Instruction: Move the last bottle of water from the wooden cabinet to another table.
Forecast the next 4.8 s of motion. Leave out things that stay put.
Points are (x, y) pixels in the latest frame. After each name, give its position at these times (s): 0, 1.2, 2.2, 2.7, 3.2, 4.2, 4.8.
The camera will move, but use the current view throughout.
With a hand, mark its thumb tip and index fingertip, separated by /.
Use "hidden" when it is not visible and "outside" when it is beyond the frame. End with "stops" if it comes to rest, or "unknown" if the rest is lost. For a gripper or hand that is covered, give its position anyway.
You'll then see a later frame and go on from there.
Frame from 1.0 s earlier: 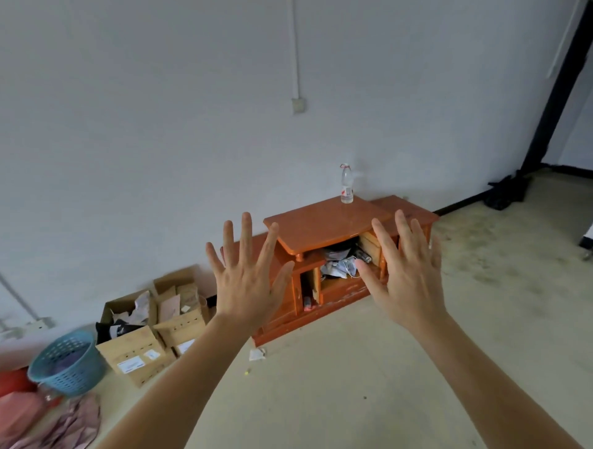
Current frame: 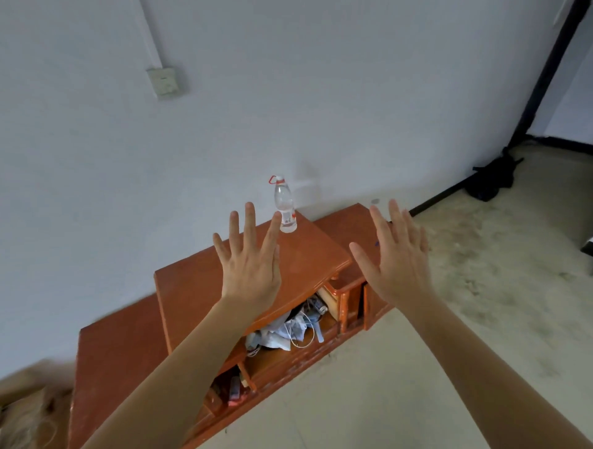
large clear water bottle with white cap, red handle and red-white label: (285, 206) (285, 206) (269, 250) (278, 265) (285, 267) outside hidden
left hand: (273, 249)/(276, 213) (283, 170)/(280, 157) (254, 245)/(236, 250) (280, 258)/(263, 246) (288, 259)/(272, 251) outside unknown
right hand: (356, 243)/(375, 206) (303, 183)/(306, 170) (278, 244)/(271, 232) (293, 258)/(272, 235) (299, 254)/(284, 243) (22, 365)/outside unknown

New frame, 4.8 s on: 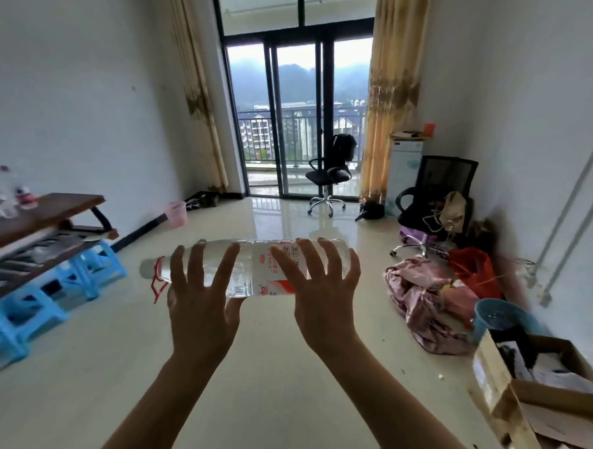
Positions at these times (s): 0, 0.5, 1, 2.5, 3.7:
large clear water bottle with white cap, red handle and red-white label: (250, 268) (151, 214) (118, 180) (28, 165) outside
left hand: (242, 306)/(231, 245) (153, 236)/(133, 198) (119, 194)/(101, 167) (25, 172)/(15, 156) outside
right hand: (292, 285)/(285, 243) (190, 218)/(169, 190) (149, 184)/(128, 164) (51, 168)/(33, 157) (11, 202)/(7, 195)

